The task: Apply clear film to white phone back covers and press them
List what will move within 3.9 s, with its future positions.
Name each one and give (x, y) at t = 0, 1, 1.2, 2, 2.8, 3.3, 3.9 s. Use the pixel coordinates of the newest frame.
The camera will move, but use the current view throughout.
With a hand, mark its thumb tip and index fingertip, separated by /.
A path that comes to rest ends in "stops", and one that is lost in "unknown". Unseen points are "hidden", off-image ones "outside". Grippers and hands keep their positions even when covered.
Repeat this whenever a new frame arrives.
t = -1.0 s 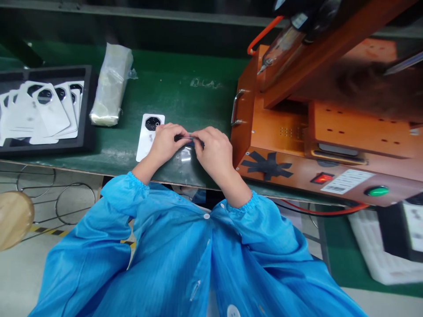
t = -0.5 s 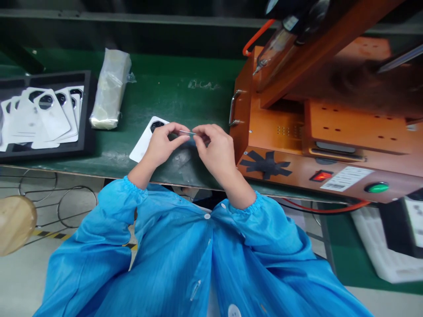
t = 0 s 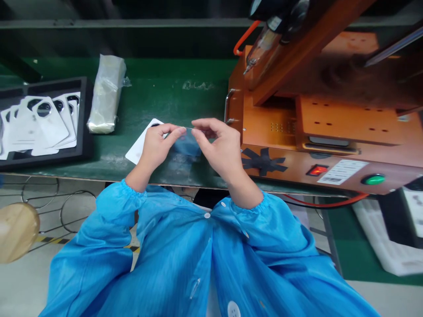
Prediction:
white phone back cover: (143, 143) (143, 143) (143, 143) (143, 143) (143, 143) (147, 155) (148, 156)
clear film backing sheet: (186, 144) (192, 146) (192, 155) (199, 146) stops
small clear film piece: hidden hidden hidden (221, 160) (152, 157) (151, 139) (152, 143)
left hand: (188, 128)/(183, 138) (185, 132)/(192, 124) (170, 147)/(190, 136) (183, 139)/(192, 128) (146, 156)/(148, 163) (158, 177)/(150, 163) (162, 178)/(152, 162)
right hand: (193, 131)/(190, 126) (203, 135)/(196, 137) (201, 150)/(194, 153) (229, 151)/(222, 148) (147, 155)/(162, 160) (156, 135)/(162, 143) (154, 140)/(160, 145)

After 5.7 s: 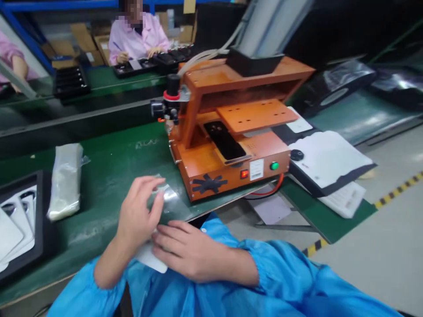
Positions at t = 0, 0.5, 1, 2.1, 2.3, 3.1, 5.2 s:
white phone back cover: (151, 257) (289, 203) (248, 141) (224, 141) (224, 142) (222, 142) hidden
left hand: (160, 192)/(164, 183) (229, 118)/(224, 118) (222, 121)/(220, 122) (199, 213)/(191, 217) (199, 213)/(191, 218) (205, 209)/(205, 218) (142, 176)/(138, 167)
right hand: (164, 259)/(154, 249) (318, 217)/(327, 202) (255, 157)/(242, 153) (224, 147)/(218, 137) (219, 143)/(217, 130) (281, 180)/(273, 166) (215, 226)/(213, 229)

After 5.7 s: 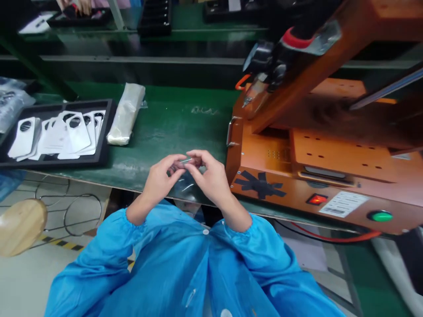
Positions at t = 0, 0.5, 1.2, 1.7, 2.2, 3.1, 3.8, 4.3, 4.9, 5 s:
white phone back cover: hidden hidden hidden hidden hidden (65, 122) (169, 172) stops
clear film backing sheet: (186, 174) (179, 185) (172, 191) (163, 191) (118, 217) hidden hidden hidden hidden hidden
small clear film piece: hidden hidden hidden (166, 181) (146, 210) (186, 175) (173, 177) (164, 171) (171, 161) (172, 161)
left hand: (183, 169)/(186, 160) (180, 172)/(177, 173) (174, 180)/(174, 182) (162, 185)/(166, 188) (108, 199)/(106, 200) (73, 120)/(70, 115) (172, 179)/(170, 182) (158, 171)/(161, 176) (169, 187)/(167, 173) (169, 187)/(167, 173)
right hand: (188, 166)/(187, 157) (185, 171)/(181, 164) (178, 181)/(170, 179) (171, 188)/(161, 189) (154, 206)/(144, 210) (189, 170)/(194, 149) (174, 180)/(162, 162) (161, 170)/(172, 176) (173, 157)/(178, 163) (173, 157)/(178, 162)

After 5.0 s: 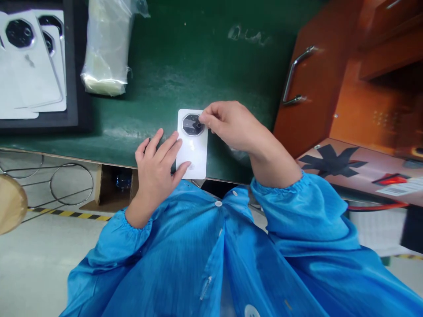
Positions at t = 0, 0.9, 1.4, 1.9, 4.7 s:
white phone back cover: (192, 144) (193, 143) (193, 143) (191, 145) outside
left hand: (190, 163)/(186, 143) (190, 163)/(186, 143) (190, 163)/(186, 142) (176, 151)/(177, 136) (328, 204)/(298, 206)
right hand: (195, 117)/(203, 126) (193, 116)/(201, 124) (191, 117)/(196, 119) (190, 186)/(188, 165) outside

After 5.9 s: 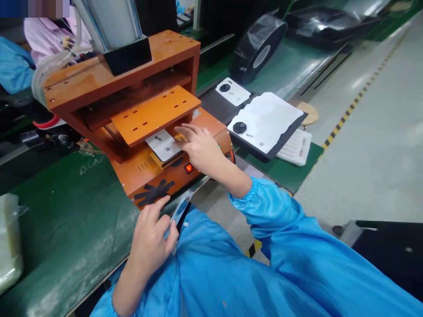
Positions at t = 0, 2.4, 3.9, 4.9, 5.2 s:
white phone back cover: hidden outside (87, 251) (87, 255) (87, 255)
left hand: (170, 219)/(169, 231) outside (92, 264)/(75, 260) (132, 236)/(132, 238) (133, 239)/(132, 244)
right hand: (186, 144)/(173, 144) (114, 276)/(95, 280) (151, 250)/(131, 229) (137, 238)/(131, 236) (135, 239)/(134, 238)

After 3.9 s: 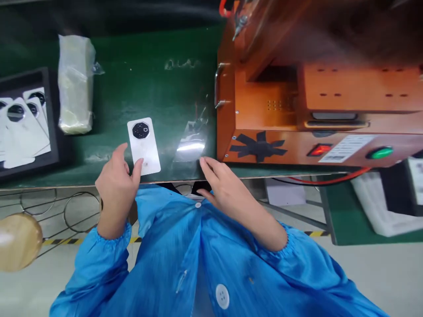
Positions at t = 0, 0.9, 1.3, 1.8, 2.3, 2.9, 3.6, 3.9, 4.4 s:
white phone back cover: (143, 145) (142, 148) (142, 148) (142, 148) (142, 148) (141, 152) stops
small clear film piece: hidden hidden hidden (205, 181) (182, 179) (148, 146) (142, 139) stops
left hand: (141, 159)/(127, 145) (185, 162)/(183, 163) (183, 165)/(181, 168) (202, 196)/(199, 161) (178, 177)/(179, 179) (146, 168)/(141, 153) (156, 180)/(148, 161) stops
right hand: (197, 186)/(194, 156) (196, 168)/(190, 162) (193, 168)/(189, 165) (213, 184)/(209, 184) (190, 177)/(185, 176) (143, 141)/(158, 149) (145, 136)/(151, 140) stops

